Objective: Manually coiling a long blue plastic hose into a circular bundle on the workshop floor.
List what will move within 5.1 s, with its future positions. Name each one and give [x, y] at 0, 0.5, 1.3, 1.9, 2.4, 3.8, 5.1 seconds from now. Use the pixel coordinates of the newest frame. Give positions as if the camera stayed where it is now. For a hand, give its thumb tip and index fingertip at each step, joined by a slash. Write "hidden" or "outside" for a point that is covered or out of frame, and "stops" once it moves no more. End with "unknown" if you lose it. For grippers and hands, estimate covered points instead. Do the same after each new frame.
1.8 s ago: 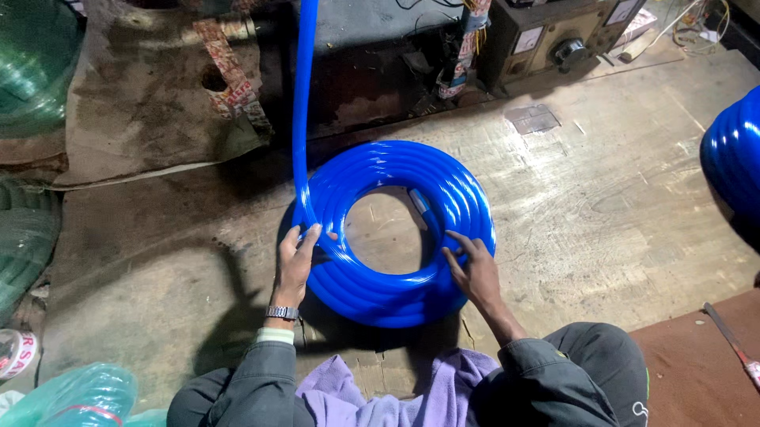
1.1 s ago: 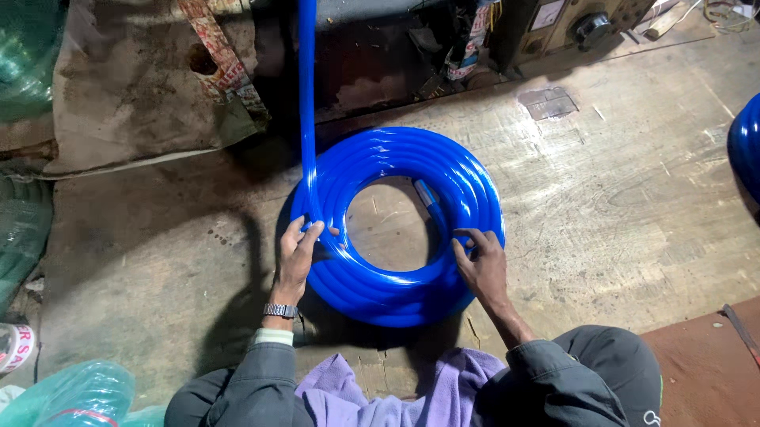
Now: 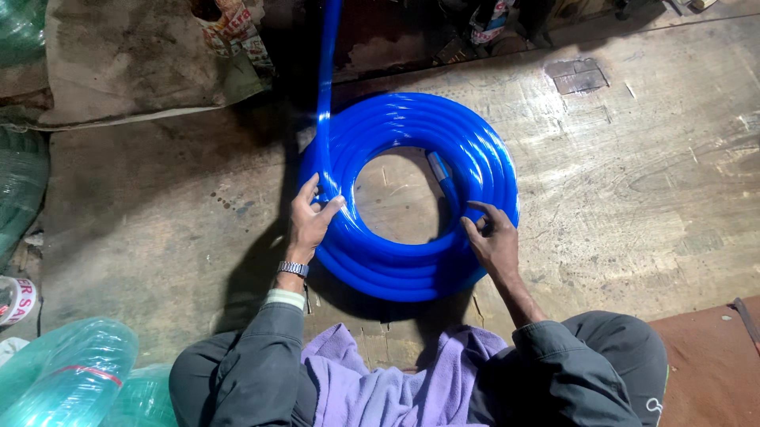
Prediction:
left hand: [340, 197]/[314, 175] [346, 198]/[324, 169] [354, 197]/[345, 173] stops
right hand: [464, 219]/[470, 205] [459, 220]/[467, 209] [435, 132]/[436, 108] unknown

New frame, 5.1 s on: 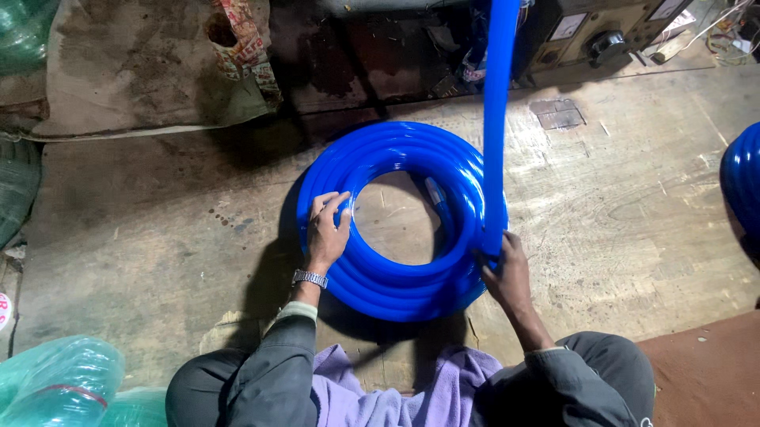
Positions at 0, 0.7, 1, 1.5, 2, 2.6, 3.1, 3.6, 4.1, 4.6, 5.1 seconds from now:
left hand: [344, 210]/[348, 193] [447, 263]/[441, 211] [438, 266]/[442, 235] [416, 254]/[422, 250] [397, 248]/[405, 248] [386, 245]/[392, 239] [377, 242]/[380, 233] [358, 214]/[355, 206] [340, 212]/[335, 205] [335, 211]/[329, 212] [335, 209]/[319, 202]
right hand: [471, 254]/[485, 233] [462, 269]/[457, 244] [465, 275]/[458, 248] [485, 253]/[482, 235] [476, 243]/[493, 228] [471, 246]/[483, 228] [471, 246]/[484, 228] [461, 254]/[465, 237] [424, 293]/[425, 285] [421, 291]/[419, 284] [416, 292]/[408, 284]

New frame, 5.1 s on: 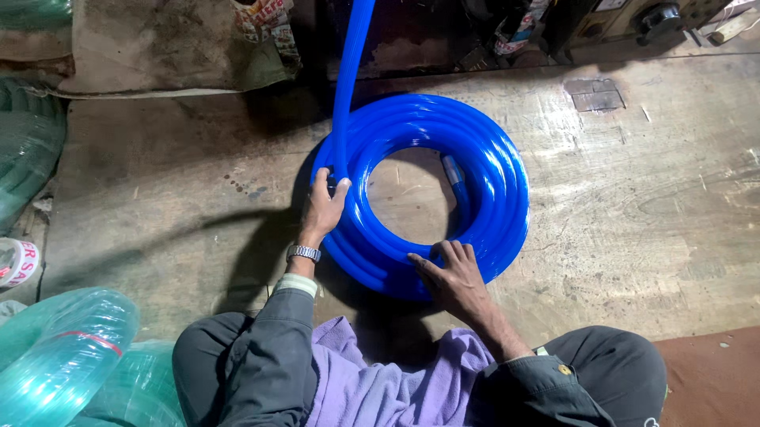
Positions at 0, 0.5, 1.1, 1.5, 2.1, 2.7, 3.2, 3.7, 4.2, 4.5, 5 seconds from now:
long blue plastic hose: [416, 125] [412, 125] [409, 125] [407, 128] [400, 126] [395, 127] [397, 125] [403, 123] [406, 123] stops
left hand: [346, 179]/[331, 172] [347, 182]/[331, 164] [348, 183]/[336, 160] [348, 182]/[345, 163] [347, 181]/[347, 163] [348, 181]/[347, 167] stops
right hand: [422, 269]/[415, 260] [419, 271]/[412, 259] [419, 269]/[407, 258] [417, 195]/[417, 185] outside outside [521, 57]/[541, 41] [519, 75]/[541, 59] [524, 85]/[541, 74] [511, 97]/[525, 86] [511, 117]/[523, 105]

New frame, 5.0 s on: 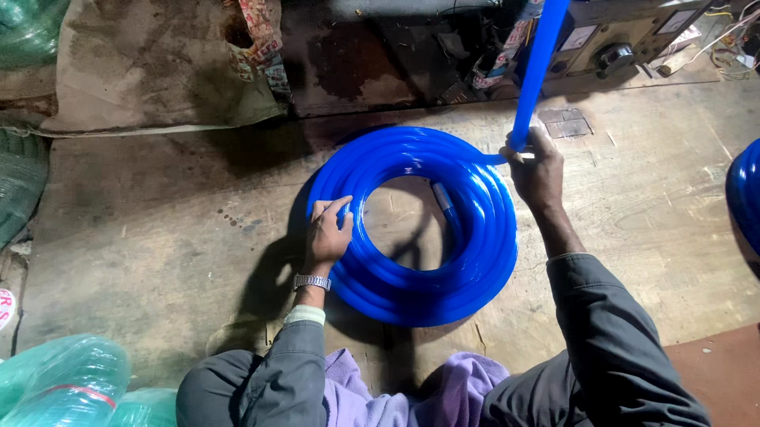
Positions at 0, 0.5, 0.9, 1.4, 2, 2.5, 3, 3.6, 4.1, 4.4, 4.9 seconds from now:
long blue plastic hose: [407, 154] [407, 154] [405, 155] [406, 156] [405, 156] [409, 159] [417, 160] [421, 163] [435, 158] [459, 181] [462, 188]
left hand: [348, 214]/[352, 197] [349, 215]/[351, 197] [349, 214]/[351, 198] [349, 212]/[351, 196] [341, 207]/[344, 192] [346, 210]/[350, 197] [351, 221]/[352, 204] [354, 233]/[355, 218] [463, 197]/[460, 173] [546, 204]/[510, 158] [507, 262]/[481, 233]
right hand: [503, 147]/[513, 135] [501, 163]/[510, 154] [503, 163]/[513, 157] [499, 178]/[510, 172] [518, 146]/[533, 120] [533, 189]/[555, 181] [526, 223]/[558, 219] [496, 251]/[523, 250] [478, 265]/[503, 261] [474, 272]/[499, 269] [479, 295]/[485, 275]

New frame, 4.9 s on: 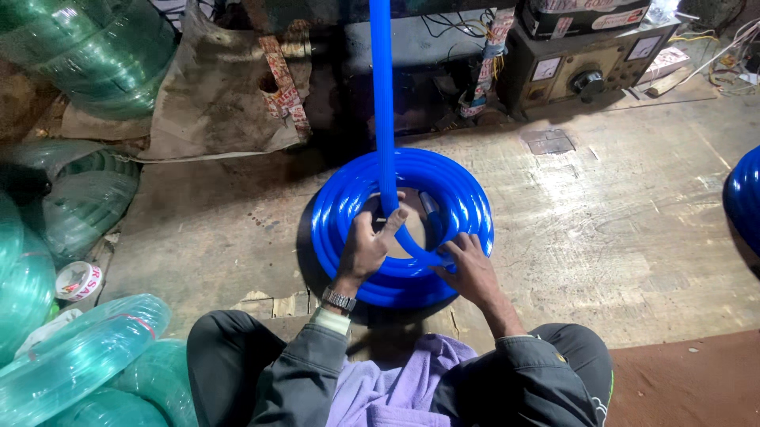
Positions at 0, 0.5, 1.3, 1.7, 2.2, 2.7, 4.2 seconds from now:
left hand: [404, 206]/[400, 195] [396, 235]/[393, 222] [386, 257]/[387, 248] [373, 258]/[375, 252] [368, 254]/[370, 250] [358, 256]/[359, 249] [354, 256]/[334, 244]
right hand: [437, 273]/[440, 254] [464, 246]/[467, 241] [459, 248]/[477, 237] [453, 248]/[471, 236] [445, 258]/[468, 239] [421, 290]/[421, 276] [413, 298]/[401, 279]

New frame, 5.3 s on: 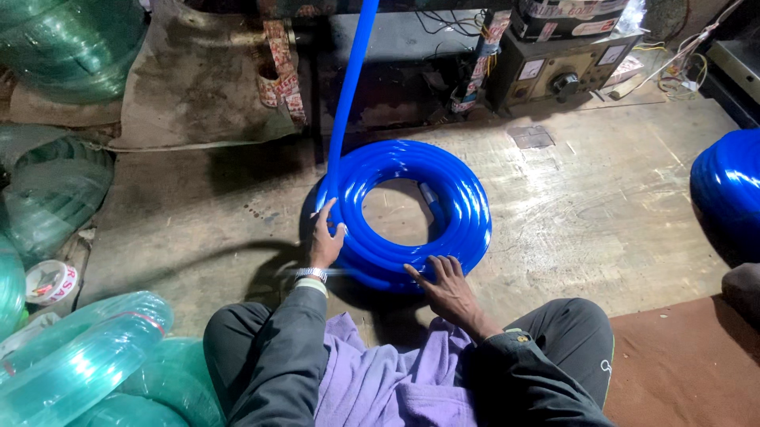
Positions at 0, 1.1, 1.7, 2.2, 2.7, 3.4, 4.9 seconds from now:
long blue plastic hose: [400, 161] [398, 161] [396, 160] [398, 159] [400, 158] [386, 149] [389, 155]
left hand: [341, 226]/[335, 197] [350, 227]/[338, 205] [350, 226]/[339, 207] [345, 218]/[340, 206] [346, 209]/[344, 195] stops
right hand: [427, 287]/[406, 266] [429, 287]/[406, 265] [389, 283]/[383, 276] [386, 265]/[380, 259] [414, 91]/[418, 57] outside [461, 101]/[471, 94]

